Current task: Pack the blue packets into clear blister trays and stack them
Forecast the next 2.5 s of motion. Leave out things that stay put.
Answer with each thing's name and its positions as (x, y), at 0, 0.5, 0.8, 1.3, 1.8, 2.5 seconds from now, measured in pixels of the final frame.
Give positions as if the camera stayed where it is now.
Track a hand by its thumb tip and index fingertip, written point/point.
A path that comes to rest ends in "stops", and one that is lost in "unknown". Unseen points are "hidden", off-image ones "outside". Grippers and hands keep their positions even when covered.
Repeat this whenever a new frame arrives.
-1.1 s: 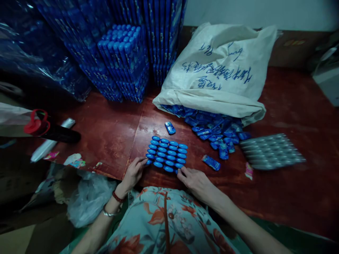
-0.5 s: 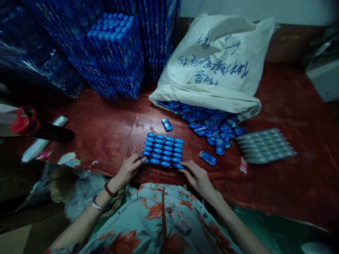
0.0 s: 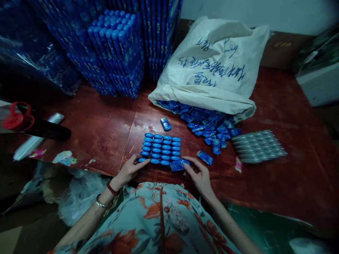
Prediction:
blue packet: (143, 160) (139, 154) (141, 160) (143, 160) (144, 156) (145, 153)
blue packet: (179, 165) (177, 168) (176, 167) (177, 163) (172, 164) (171, 161)
left hand: (137, 163)/(150, 160) (135, 155)/(136, 149) (139, 162)/(139, 153) (138, 162)/(140, 155) (140, 161)/(149, 156) (144, 156)/(148, 147)
right hand: (184, 164)/(184, 159) (178, 168)/(179, 162) (182, 170)/(180, 164) (183, 166)/(178, 159) (179, 168)/(175, 167) (173, 158)/(178, 141)

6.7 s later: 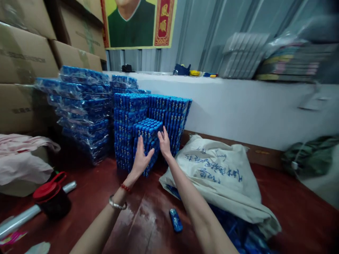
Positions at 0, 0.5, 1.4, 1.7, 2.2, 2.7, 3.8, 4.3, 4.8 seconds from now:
white woven sack: (217, 176) (217, 176) (222, 158) (214, 160) (217, 162) (214, 162) stops
heap of blue packets: (236, 231) (236, 231) (236, 231) (236, 231) (205, 207) (214, 216) (212, 218) stops
left hand: (152, 148)/(141, 135) (189, 221)/(195, 209) (188, 158)/(188, 160) (181, 157)/(182, 163) (189, 167)/(190, 160) (191, 185)/(192, 175) outside/(156, 250) outside/(164, 252) outside
right hand: (158, 132)/(161, 126) (209, 208)/(201, 203) (219, 149)/(217, 158) (211, 150)/(208, 157) (198, 164)/(198, 165) (194, 190)/(193, 181) outside outside outside

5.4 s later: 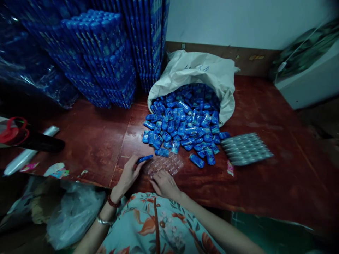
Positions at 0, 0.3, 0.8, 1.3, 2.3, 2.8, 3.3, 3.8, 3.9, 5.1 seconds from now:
clear blister tray: (164, 167) (160, 175) (158, 169) stops
blue packet: (145, 159) (149, 155) (150, 160) (153, 155) (157, 151) (159, 150) (155, 154) stops
blue packet: (163, 152) (163, 152) (158, 150) (178, 151) (171, 151) (167, 151) (164, 155) stops
blue packet: hidden hidden hidden hidden hidden hidden (150, 135) (152, 153) (155, 154) (154, 159)
blue packet: hidden hidden hidden hidden hidden hidden (178, 144) (169, 157) (166, 157) (164, 161)
left hand: (144, 161)/(146, 158) (145, 159)/(148, 155) (150, 160)/(151, 154) (149, 155)/(151, 148) (149, 163)/(154, 162) (160, 152)/(159, 144) (153, 141)/(154, 137) (148, 159)/(153, 151) (150, 159)/(156, 152) (159, 144)/(163, 137)
right hand: (151, 181)/(152, 180) (152, 173)/(147, 171) (158, 153)/(156, 146) (179, 152)/(179, 147) (169, 164)/(164, 163) (170, 154)/(168, 146) (177, 148)/(178, 139) (173, 165)/(171, 161) (172, 165)/(168, 161) (167, 146)/(162, 139)

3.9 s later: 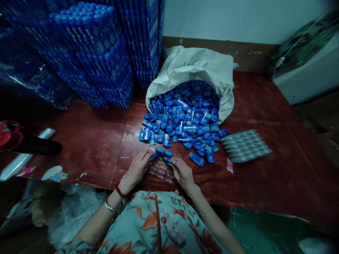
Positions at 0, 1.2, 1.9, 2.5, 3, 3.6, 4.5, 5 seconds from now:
blue packet: hidden (159, 138) (138, 157) (147, 163) (154, 167) (155, 156) stops
blue packet: hidden (166, 136) (187, 166) (162, 175) (162, 169) (163, 161) stops
blue packet: hidden hidden hidden hidden hidden (148, 138) (136, 147) (151, 169)
blue packet: hidden hidden hidden hidden hidden hidden (181, 148) (166, 168)
left hand: (150, 159)/(156, 151) (159, 143)/(162, 136) (134, 159)/(134, 154) (149, 175)/(156, 170) (151, 171)/(160, 164) (149, 133)/(145, 120) (139, 148)/(139, 144) (151, 169)/(152, 166)
right hand: (172, 165)/(168, 161) (167, 145)/(162, 138) (190, 169)/(188, 164) (169, 176)/(162, 170) (169, 172)/(163, 164) (167, 143)/(164, 142) (183, 150)/(184, 144) (173, 171)/(165, 165)

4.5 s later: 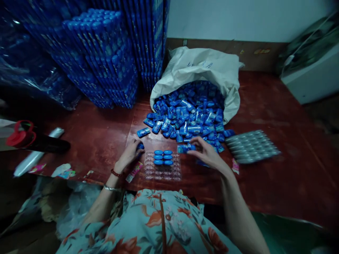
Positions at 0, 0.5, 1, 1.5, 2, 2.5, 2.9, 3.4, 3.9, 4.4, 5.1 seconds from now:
blue packet: (140, 147) (156, 168) (158, 164) (160, 161) stops
blue packet: (185, 148) (171, 167) (169, 166) (166, 164) stops
blue packet: (144, 132) (144, 132) (144, 132) (144, 132) (144, 132) (146, 167) (151, 166) (157, 165) stops
blue packet: (203, 163) (203, 163) (203, 163) (203, 163) (199, 164) (175, 172) (171, 170) (164, 168) (167, 167) stops
blue packet: hidden hidden hidden hidden hidden hidden hidden hidden (150, 125) (139, 167) (148, 174)
blue packet: hidden hidden hidden hidden hidden hidden hidden hidden (164, 124) (188, 174) (175, 177)
left hand: (143, 148)/(143, 144) (155, 169)/(157, 165) (155, 173)/(161, 169) (158, 167)/(164, 163) (145, 133)/(142, 132) (142, 169)/(143, 162) (154, 171)/(160, 167) (151, 171)/(160, 165) (157, 127)/(156, 124) (139, 169)/(140, 164) (147, 178)/(147, 170)
right hand: (188, 150)/(189, 144) (177, 171)/(169, 165) (170, 172)/(163, 170) (171, 169)/(167, 160) (202, 163)/(204, 161) (181, 177)/(178, 169) (173, 170)/(168, 168) (170, 173)/(165, 166) (165, 131)/(162, 131) (192, 171)/(192, 164) (178, 176)/(179, 166)

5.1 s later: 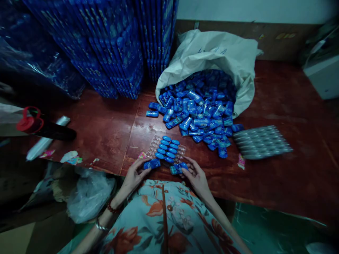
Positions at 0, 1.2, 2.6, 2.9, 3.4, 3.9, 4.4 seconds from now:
blue packet: (152, 164) hidden hidden (163, 159) stops
blue packet: (179, 169) (166, 165) (173, 161) stops
blue packet: hidden hidden hidden hidden (167, 118) (163, 124) (154, 127)
blue packet: hidden hidden hidden hidden (181, 121) (189, 140) (187, 140)
left hand: (151, 168)/(151, 160) (151, 168)/(158, 166) (163, 165)/(167, 164) (162, 143)/(161, 144) (169, 124)/(173, 120) (162, 125)/(160, 119) (153, 126)/(152, 126)
right hand: (182, 168)/(183, 158) (171, 170)/(161, 163) (175, 163)/(170, 160) (190, 150)/(185, 145) (185, 123)/(181, 119) (190, 140)/(191, 133) (192, 140)/(191, 137)

